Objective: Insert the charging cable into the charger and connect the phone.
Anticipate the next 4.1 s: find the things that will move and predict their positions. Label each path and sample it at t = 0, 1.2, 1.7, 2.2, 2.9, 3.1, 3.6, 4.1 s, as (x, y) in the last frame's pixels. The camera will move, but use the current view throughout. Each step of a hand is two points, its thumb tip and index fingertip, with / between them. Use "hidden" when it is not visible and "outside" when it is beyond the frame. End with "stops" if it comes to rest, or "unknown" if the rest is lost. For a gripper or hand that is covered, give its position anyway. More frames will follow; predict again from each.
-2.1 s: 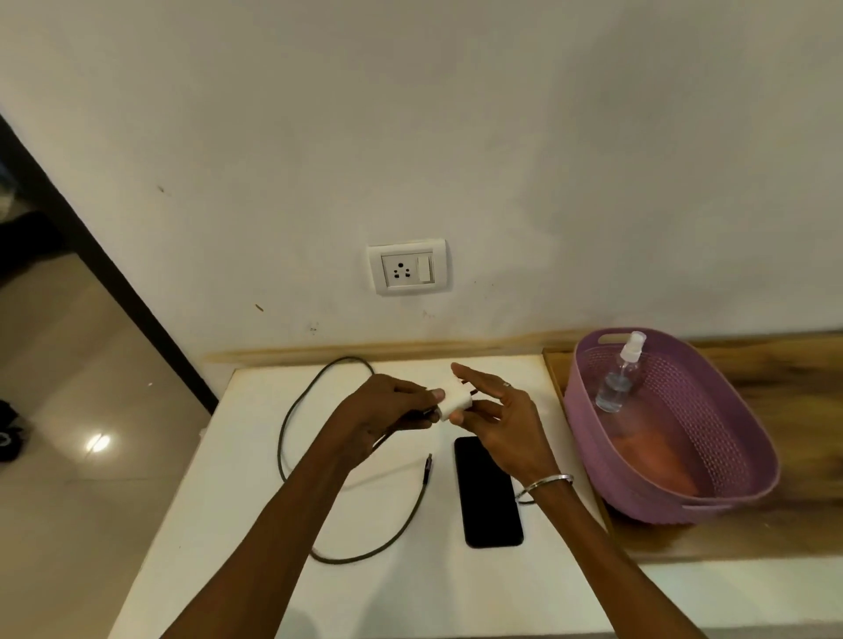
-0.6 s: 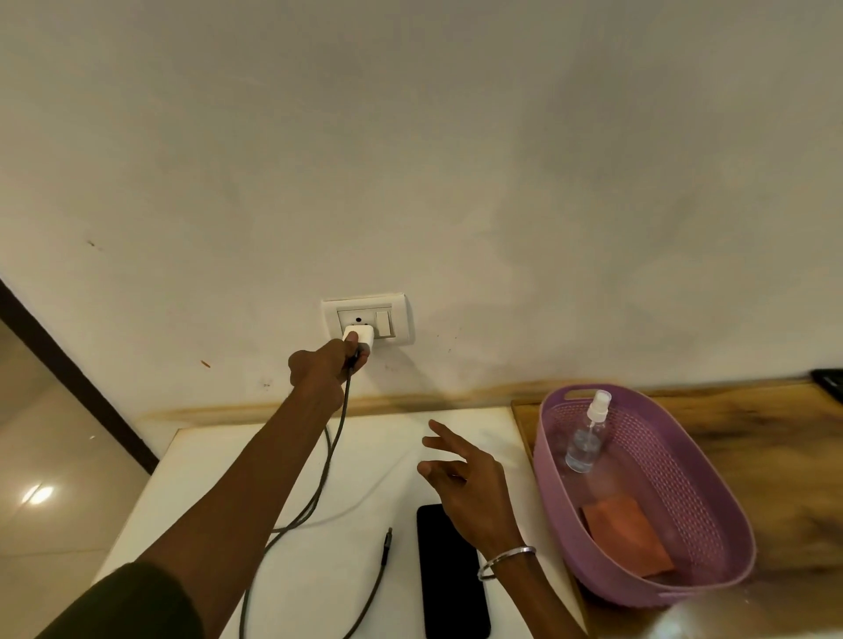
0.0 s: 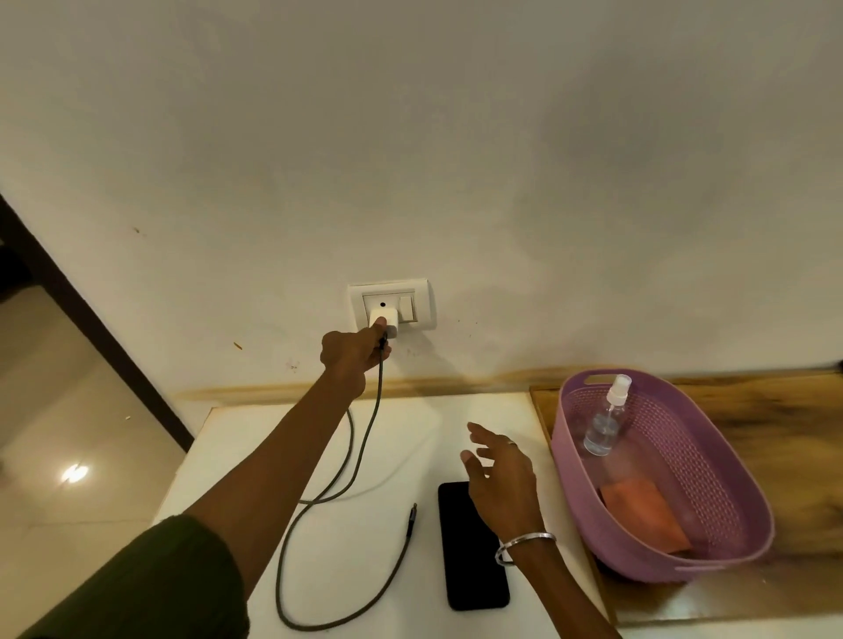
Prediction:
dark charging cable: (329, 495) (259, 524) (184, 628) hidden hidden hidden hidden hidden
black smartphone: (472, 547) (469, 540) (485, 493) (473, 461) (498, 512) (493, 518) (482, 559) (476, 554)
left hand: (380, 325)/(376, 341) (401, 526)/(402, 519) (374, 519)/(390, 529) (436, 579)/(447, 567) (462, 638)/(459, 577) outside/(453, 585) (445, 636)/(447, 598) (441, 630)/(443, 620)
right hand: (462, 458)/(469, 426) (439, 548)/(492, 510) (473, 470)/(473, 457) (514, 408)/(467, 399) (543, 438)/(486, 423) (542, 443)/(484, 431) (522, 461)/(470, 454) (524, 456)/(470, 448)

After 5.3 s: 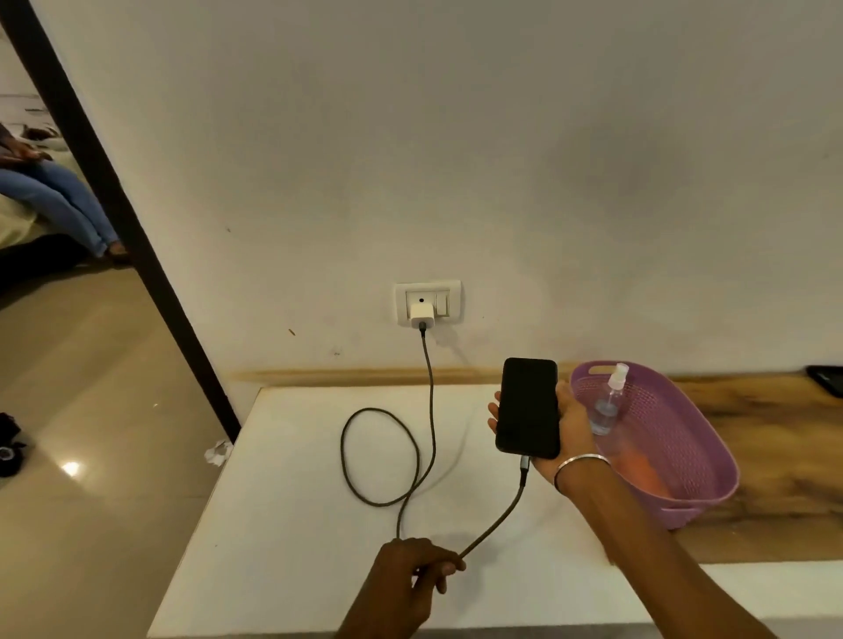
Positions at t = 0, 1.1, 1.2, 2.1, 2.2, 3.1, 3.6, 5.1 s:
dark charging cable: (407, 495) (396, 479) (396, 478) (403, 469) stops
black smartphone: (528, 407) (484, 493) (484, 496) (487, 504) stops
left hand: (448, 560)/(469, 566) (410, 573)/(435, 556) (409, 575)/(434, 558) (413, 436)/(422, 411) (408, 414)/(418, 389) (394, 471)/(418, 452) (402, 528)/(416, 495) (395, 508)/(400, 490)
right hand: (556, 382)/(509, 389) (461, 517)/(510, 484) (463, 517)/(513, 488) (448, 355)/(447, 307) (449, 357)/(442, 308) (495, 394)/(501, 354) (546, 519)/(541, 479) (505, 567)/(518, 539)

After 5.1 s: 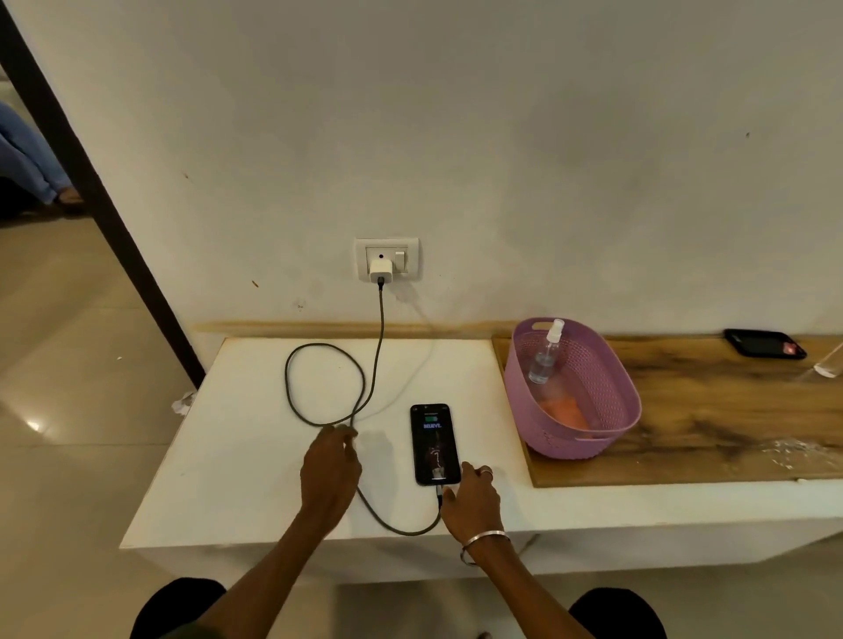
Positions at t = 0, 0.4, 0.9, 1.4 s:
dark charging cable: (353, 415) (353, 415) (358, 421) (381, 395)
left hand: (349, 439)/(354, 423) (361, 383)/(372, 387) (351, 418)/(348, 408) (366, 397)/(383, 395)
right hand: (443, 487)/(457, 466) (425, 495)/(458, 459) (434, 496)/(455, 460) (421, 467)/(446, 439)

